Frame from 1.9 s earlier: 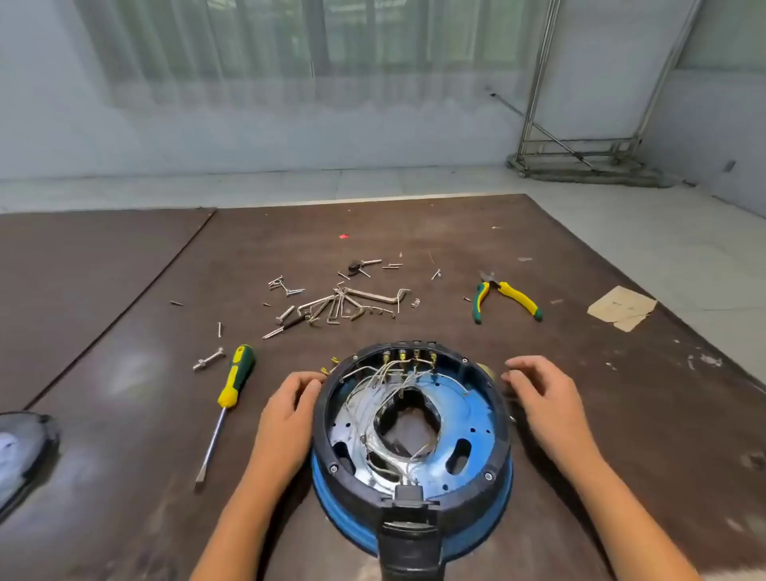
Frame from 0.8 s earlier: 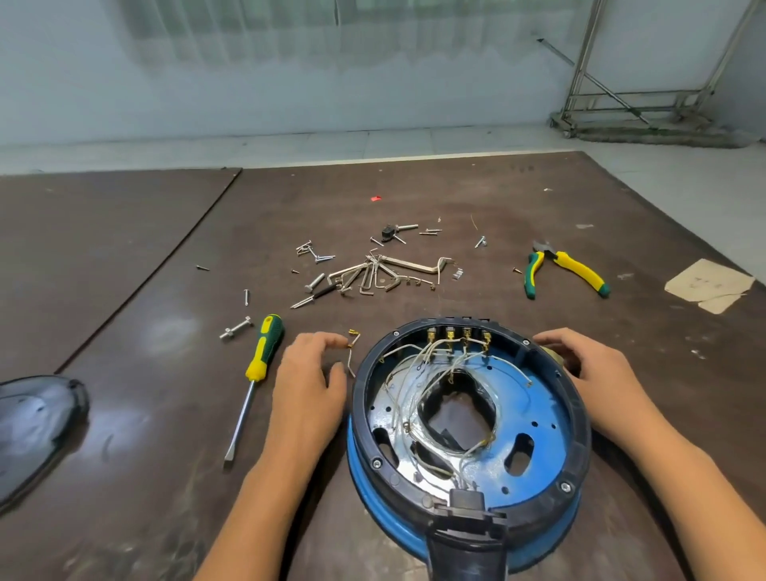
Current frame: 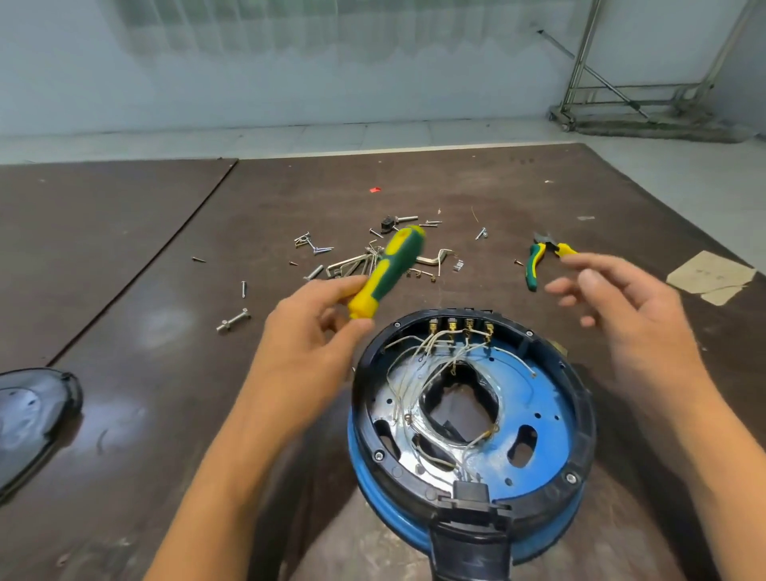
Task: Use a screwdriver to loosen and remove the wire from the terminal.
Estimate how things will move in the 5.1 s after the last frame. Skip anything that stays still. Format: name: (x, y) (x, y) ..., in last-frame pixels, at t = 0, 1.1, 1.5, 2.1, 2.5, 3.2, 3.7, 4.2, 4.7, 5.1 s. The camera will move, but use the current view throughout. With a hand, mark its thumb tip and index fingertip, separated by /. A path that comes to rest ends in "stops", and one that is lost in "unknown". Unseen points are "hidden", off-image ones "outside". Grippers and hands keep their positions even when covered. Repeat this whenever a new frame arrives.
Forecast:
green and yellow screwdriver: (363, 307) (550, 332) (585, 303) (612, 284) (602, 293) (581, 301) (581, 283) (552, 295) (559, 259) (549, 282)
left hand: (366, 322)/(373, 280) (431, 353)/(413, 314) (457, 328)/(460, 328) (476, 346)/(479, 330) (469, 344)/(480, 334) (447, 352)/(482, 345) (468, 350)/(483, 352) (462, 351)/(481, 354) stops
right hand: (581, 272)/(559, 261) (560, 297)/(590, 291) (615, 272)/(641, 253) (579, 280)/(611, 255) (567, 291)/(601, 263) (520, 307)/(546, 290) (512, 306)/(534, 289) (495, 315)/(504, 308) (504, 291)/(509, 287) (494, 304)/(500, 298)

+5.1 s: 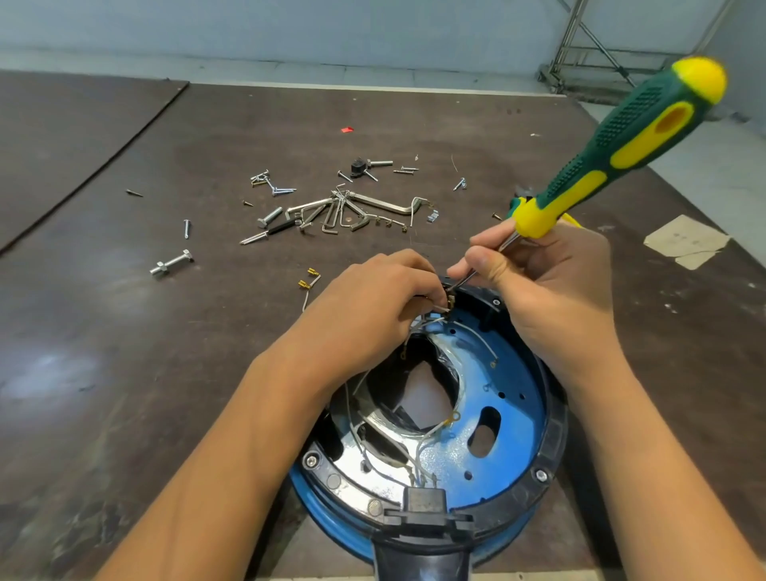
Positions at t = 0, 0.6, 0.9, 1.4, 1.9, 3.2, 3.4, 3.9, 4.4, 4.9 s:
green and yellow screwdriver: (536, 216) (533, 213) (535, 197) (550, 197) (550, 203) (542, 208) (541, 208) (539, 196) (542, 188) (540, 188)
right hand: (468, 248)/(476, 240) (465, 245)/(474, 239) (469, 235)/(476, 235) (486, 231)/(493, 232) (485, 231)/(494, 235) (481, 227)/(490, 235) (480, 227)/(491, 235) (480, 227)/(490, 234) (475, 224)/(484, 230) (473, 228)/(483, 232)

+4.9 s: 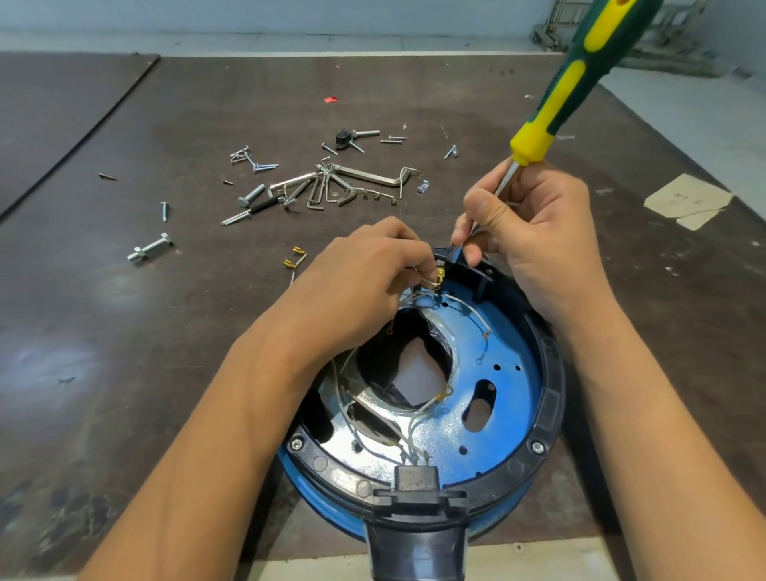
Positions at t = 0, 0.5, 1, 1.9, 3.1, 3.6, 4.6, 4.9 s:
green and yellow screwdriver: (533, 143) (529, 153) (535, 154) (525, 173) (525, 157) (526, 159) (526, 145) (505, 173)
short white wire with brass connectors: hidden hidden hidden (432, 283) (428, 284) (428, 286) (350, 210) (289, 286)
left hand: (412, 274)/(436, 278) (410, 274)/(436, 284) (413, 275)/(440, 280) (426, 275)/(417, 272) (423, 278)/(417, 278) (422, 279)/(415, 277) (342, 211)/(331, 222) (311, 243)/(306, 244)
right hand: (462, 192)/(472, 195) (471, 193)/(482, 197) (469, 193)/(481, 198) (442, 212)/(449, 211) (451, 201)/(460, 202) (454, 200)/(462, 204) (460, 182)/(460, 190) (430, 205)/(431, 201)

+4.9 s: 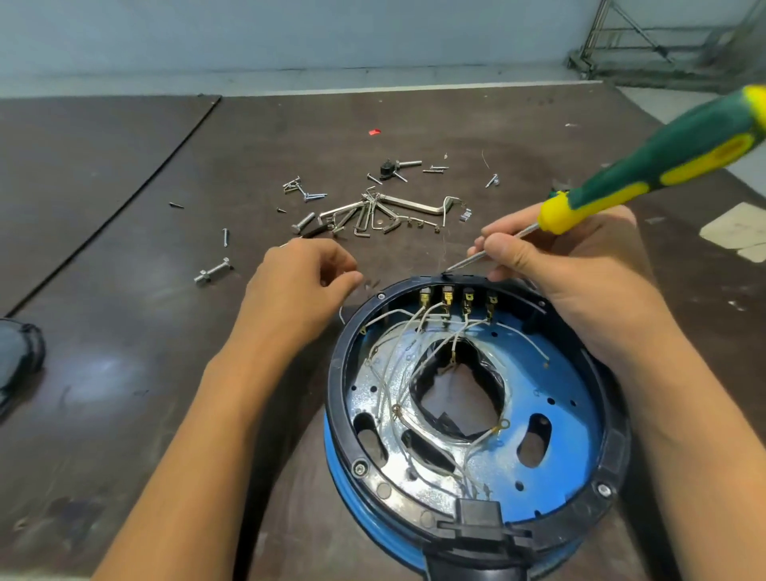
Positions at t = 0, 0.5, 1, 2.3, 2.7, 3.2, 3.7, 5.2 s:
green and yellow screwdriver: (563, 212) (575, 226) (575, 234) (569, 216) stops
left hand: (364, 271)/(359, 272) (455, 311)/(447, 301) (453, 302)/(444, 304) stops
right hand: (485, 240)/(486, 237) (493, 241)/(503, 249) (498, 245)/(510, 254) (497, 229)/(508, 244) (496, 227)/(514, 242) (490, 229)/(510, 245) (496, 229)/(519, 244) (486, 233)/(510, 254)

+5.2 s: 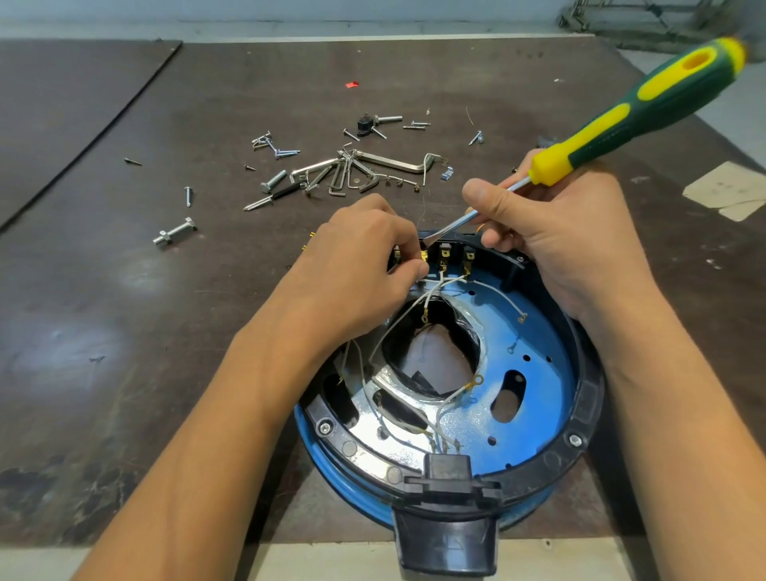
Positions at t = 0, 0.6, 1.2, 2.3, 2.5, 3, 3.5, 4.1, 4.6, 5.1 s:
green and yellow screwdriver: (552, 164) (558, 160) (558, 160) (557, 162) (555, 162) (560, 159) (542, 165) (530, 177) (523, 179) (523, 166)
short white wire with brass connectors: hidden hidden hidden (423, 261) (423, 261) (352, 238) (345, 243) hidden hidden hidden
left hand: (429, 257)/(421, 262) (428, 257)/(420, 262) (428, 257)/(420, 264) (425, 260)/(419, 266) (426, 261)/(420, 269) (350, 184)/(357, 195) (336, 219)/(344, 207) (412, 266)/(397, 274) (410, 264)/(394, 277) (408, 266)/(389, 281)
right hand: (464, 180)/(488, 203) (473, 178)/(501, 193) (476, 181)/(504, 196) (476, 183)/(509, 197) (474, 184)/(506, 201) (479, 172)/(501, 192) (477, 167)/(486, 190) (453, 184)/(472, 201) (446, 186)/(465, 207) (446, 180)/(468, 200)

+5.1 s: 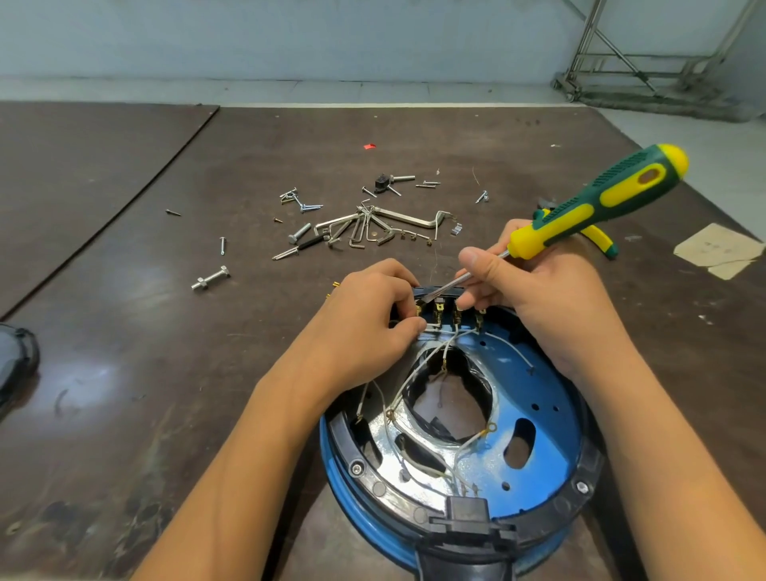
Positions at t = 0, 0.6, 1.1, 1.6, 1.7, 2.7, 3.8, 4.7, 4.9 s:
right hand: (461, 250)/(480, 268) (469, 250)/(498, 268) (471, 251)/(497, 268) (466, 248)/(492, 266) (467, 248)/(491, 266) (471, 254)/(497, 267) (462, 258)/(488, 269) (461, 257)/(489, 272) (462, 256)/(494, 272)

